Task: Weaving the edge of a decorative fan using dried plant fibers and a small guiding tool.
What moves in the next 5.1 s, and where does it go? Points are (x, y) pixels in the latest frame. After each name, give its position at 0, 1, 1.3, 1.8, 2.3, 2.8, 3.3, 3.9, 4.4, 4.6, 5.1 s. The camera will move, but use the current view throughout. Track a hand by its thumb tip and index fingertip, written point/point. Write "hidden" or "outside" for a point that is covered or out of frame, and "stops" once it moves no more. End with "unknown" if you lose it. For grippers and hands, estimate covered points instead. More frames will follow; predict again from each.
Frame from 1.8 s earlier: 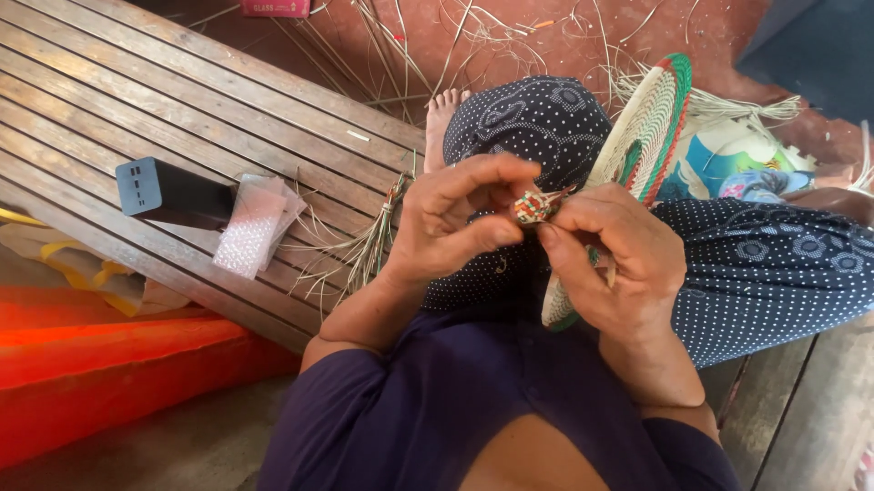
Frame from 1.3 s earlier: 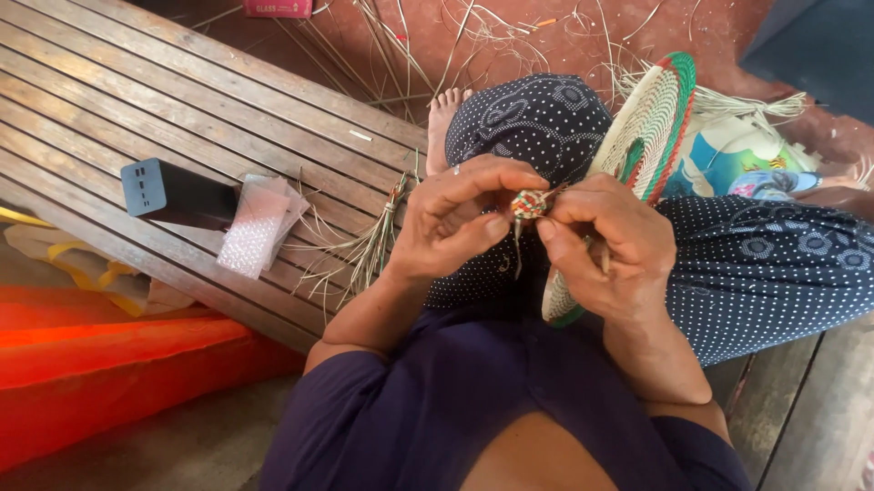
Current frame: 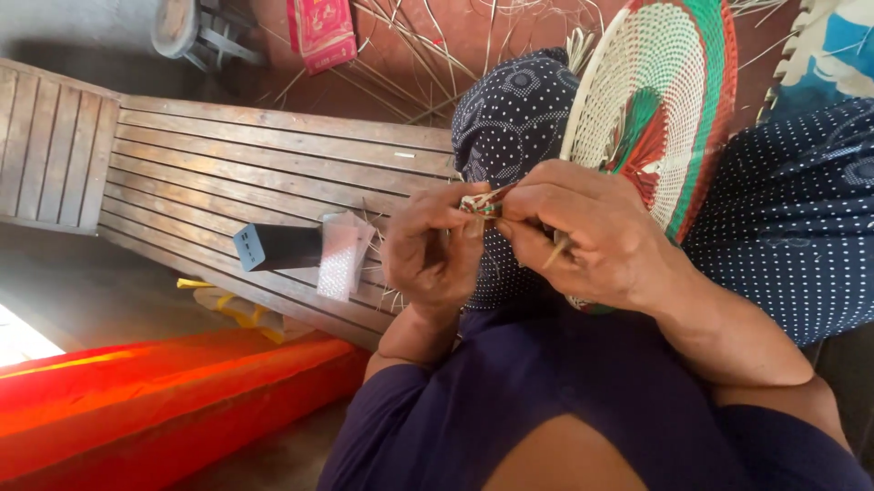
woven cream, green and red fan: (645, 136) (646, 124) (649, 127) (644, 132) (637, 134) (629, 133) (626, 132) stops
small wooden guiding tool: (557, 250) (543, 213) (509, 208) (494, 209) (491, 210) (483, 211) (491, 211) hidden hidden hidden hidden
left hand: (477, 214)/(461, 220) (509, 210)/(467, 209) (475, 214)/(466, 205) (458, 211)/(465, 205) (464, 206)/(463, 202) (451, 214)/(459, 204) (465, 212)/(460, 206) (478, 222)/(464, 209) (480, 227)/(486, 222) (475, 214)/(484, 217) (469, 218)/(477, 214)
right hand: (514, 205)/(492, 219) (574, 201)/(571, 207) (538, 210)/(531, 193) (526, 205)/(514, 196) (527, 208)/(509, 194) (513, 205)/(503, 195) (509, 208)/(506, 196) (488, 215)/(504, 203) (499, 207)/(500, 213) (492, 264)/(489, 219) (489, 224)/(494, 214)

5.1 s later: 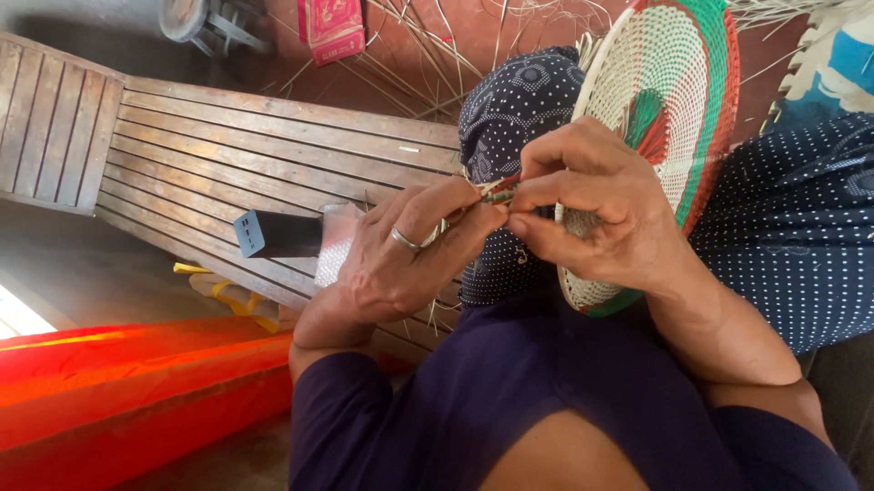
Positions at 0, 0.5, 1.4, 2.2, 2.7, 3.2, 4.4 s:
woven cream, green and red fan: (646, 130) (641, 125) (619, 124) (643, 116) (647, 114) (646, 114) (640, 119)
left hand: (486, 209)/(495, 205) (487, 205)/(487, 202) (460, 208)/(468, 208) (459, 191)/(466, 188) (471, 191)/(455, 194) (457, 188)/(459, 194) (433, 217)/(469, 186)
right hand: (506, 215)/(512, 206) (505, 212)/(503, 205) (497, 199)/(510, 187) (491, 191)/(511, 187) (488, 188)/(505, 184) (483, 184)/(505, 189) (480, 187)/(503, 181)

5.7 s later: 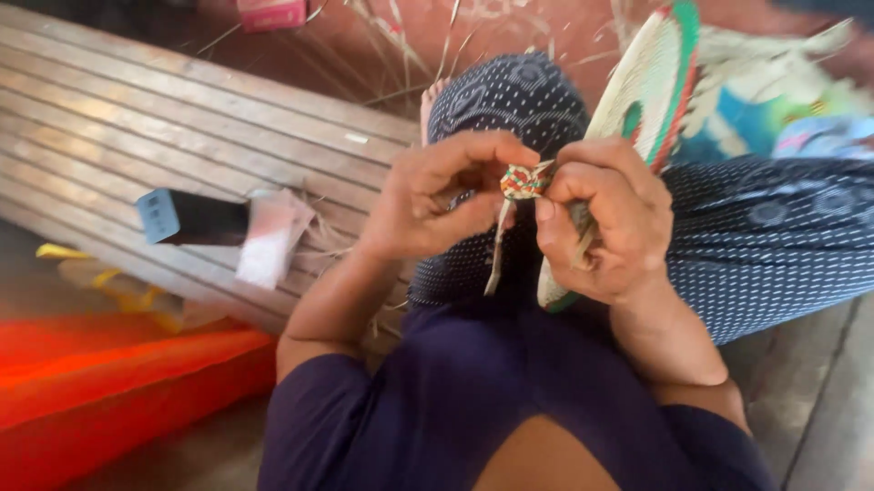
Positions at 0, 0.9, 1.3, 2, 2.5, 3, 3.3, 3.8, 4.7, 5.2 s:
woven cream, green and red fan: (631, 125) (600, 137) (581, 134) (596, 134) (600, 137) (601, 134) (603, 128) (798, 128) (714, 137) (656, 183)
small wooden guiding tool: (583, 245) (560, 255) (578, 239) (547, 247) (557, 259) (557, 248) hidden hidden (746, 235) (737, 160)
left hand: (512, 199)/(528, 158) (512, 176)/(518, 131) (504, 181)/(516, 136) (481, 166)/(518, 140) (489, 182)/(517, 145) (495, 189)/(513, 151) (487, 184)/(514, 148) (761, 151)/(843, 100) (733, 86)/(809, 80) (714, 71)/(778, 61)
right hand: (545, 199)/(555, 195) (546, 167)/(540, 176) (524, 186)/(541, 191) (518, 181)/(527, 188) (543, 174)/(539, 178) (536, 181)/(534, 192) (535, 207)/(543, 186) (780, 164)/(808, 158) (675, 147)/(719, 147) (706, 121)/(707, 151)

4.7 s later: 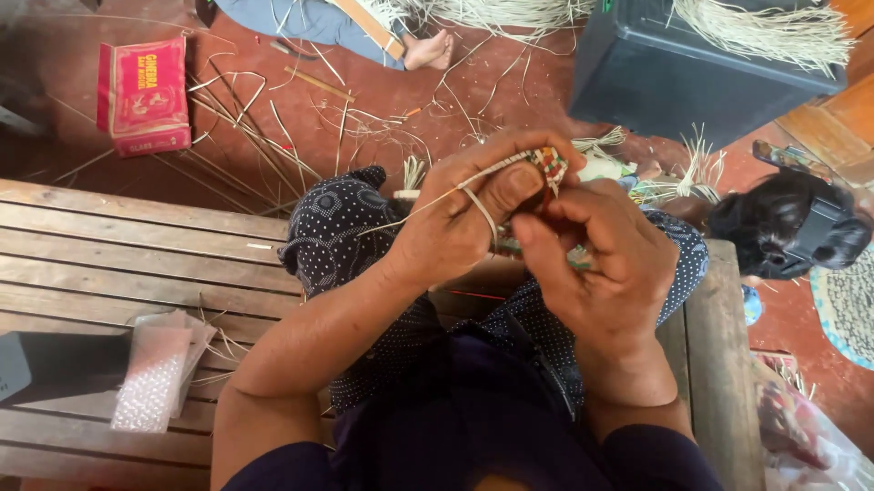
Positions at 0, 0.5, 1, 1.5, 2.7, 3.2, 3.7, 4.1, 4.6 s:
woven cream, green and red fan: (539, 205) (517, 240) (514, 244) (524, 239) (503, 244) (498, 238) (500, 233) (490, 223) (487, 220)
small wooden guiding tool: (579, 265) (562, 218) (550, 223) (608, 233) (563, 236) (534, 247) (547, 265) (524, 259) (516, 264)
left hand: (534, 174)/(575, 168) (526, 166)/(561, 158) (523, 167)/(558, 164) (517, 164)/(543, 138) (515, 180)/(531, 154) (484, 167)/(505, 157) (494, 188)/(506, 179) (489, 190)/(502, 176) (486, 189)/(502, 167)
right hand: (521, 214)/(547, 211) (537, 196)/(543, 215) (528, 204)/(537, 224) (567, 200)/(566, 192) (531, 181)/(534, 196) (510, 193)/(512, 190) (507, 204)/(517, 216) (502, 206)/(505, 216) (506, 202)/(508, 225)

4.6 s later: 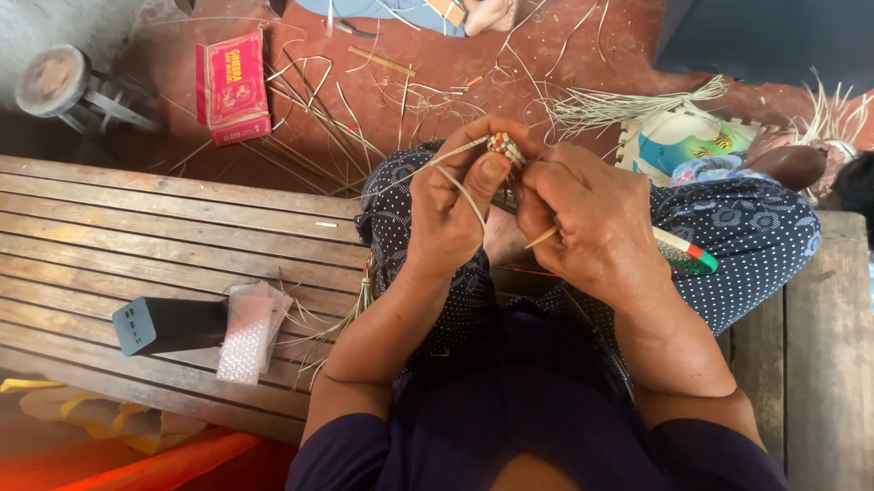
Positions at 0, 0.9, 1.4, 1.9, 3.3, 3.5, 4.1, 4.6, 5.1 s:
woven cream, green and red fan: (508, 191) (504, 191) (507, 196) (504, 187) (503, 171) (501, 171) (533, 211) (528, 228) (529, 225)
small wooden guiding tool: (542, 237) (534, 242) (547, 233) (535, 247) (542, 230) (539, 235) (599, 240) (605, 240) (612, 217)
left hand: (501, 158)/(523, 134) (492, 162)/(512, 143) (495, 164)/(514, 145) (495, 171)/(517, 148) (500, 175)/(514, 155) (502, 174)/(514, 158) (506, 171)/(527, 130) (519, 173)/(582, 158) (503, 144)/(541, 145)
right hand: (531, 171)/(533, 196) (529, 168)/(531, 178) (531, 175)/(533, 179) (538, 181)/(547, 215) (532, 175)/(548, 211) (542, 182)/(539, 203) (555, 190)/(565, 201) (546, 207)/(572, 227) (547, 186)/(552, 179)

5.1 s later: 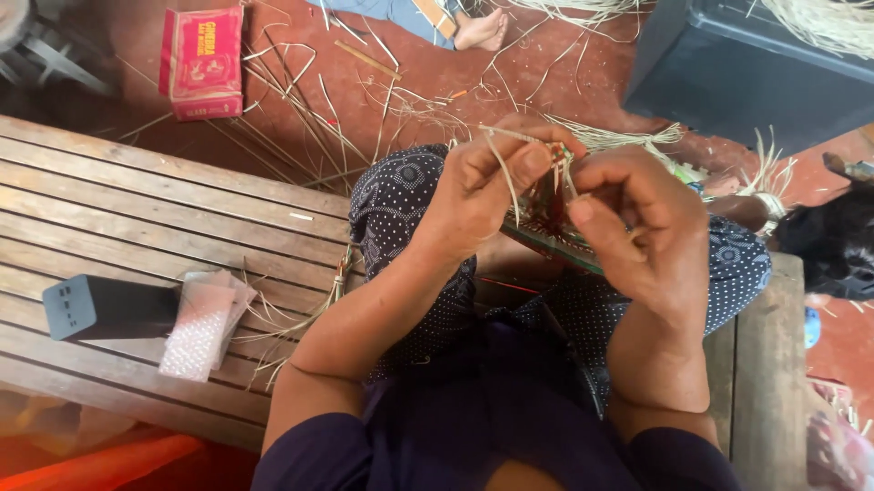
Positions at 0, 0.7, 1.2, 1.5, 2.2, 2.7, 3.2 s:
woven cream, green and red fan: (553, 235) (606, 252) (513, 299) (445, 294) (503, 228) (526, 219) (530, 220)
small wooden guiding tool: (634, 235) (685, 422) (529, 334) (470, 300) (441, 300) (451, 296) (438, 266)
left hand: (544, 153)/(573, 160) (510, 307)/(544, 295) (374, 270)/(400, 251) (348, 257)/(370, 241) (370, 265)/(349, 243) (367, 250)/(361, 241) (365, 251)/(363, 246)
right hand: (576, 199)/(576, 193) (675, 343)/(625, 287) (468, 205)/(437, 219) (429, 237)/(424, 227) (411, 250)/(412, 240) (419, 251)/(424, 241) (449, 250)/(452, 248)

